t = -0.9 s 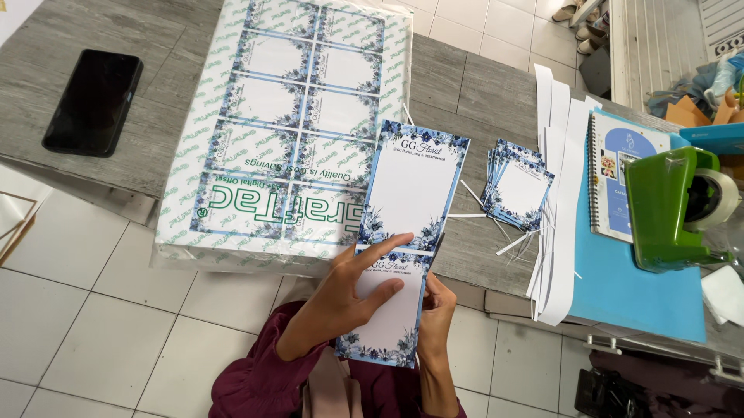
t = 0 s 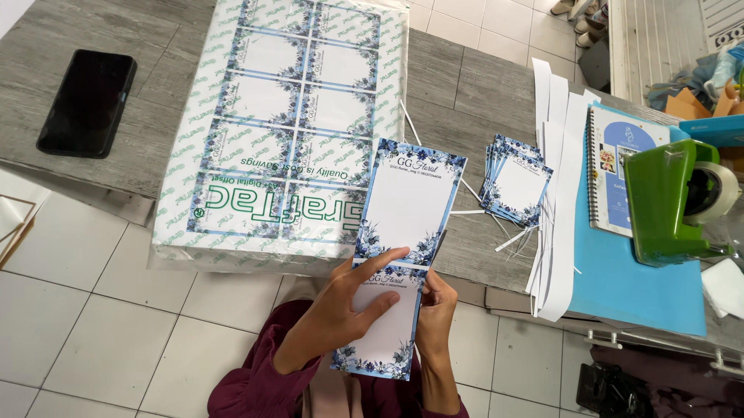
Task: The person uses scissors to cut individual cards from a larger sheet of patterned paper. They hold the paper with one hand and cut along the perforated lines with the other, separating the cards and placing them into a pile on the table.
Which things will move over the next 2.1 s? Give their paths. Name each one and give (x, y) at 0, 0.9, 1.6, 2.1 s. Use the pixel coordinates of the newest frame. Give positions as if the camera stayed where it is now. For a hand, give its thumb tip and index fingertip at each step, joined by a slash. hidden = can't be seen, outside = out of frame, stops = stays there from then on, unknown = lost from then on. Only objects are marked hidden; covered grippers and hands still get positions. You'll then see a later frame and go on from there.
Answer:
blue floral two-card paper strip: (395, 261) (400, 276) (400, 283) (399, 287)
scissors: (434, 255) (443, 252) (450, 245) (450, 246)
left hand: (397, 296)/(405, 251) (398, 308)/(411, 264) (399, 315)/(411, 270) (398, 318)/(411, 272)
right hand: (397, 286)/(399, 278) (409, 283)/(406, 271) (413, 277)/(413, 277) (413, 275)/(414, 275)

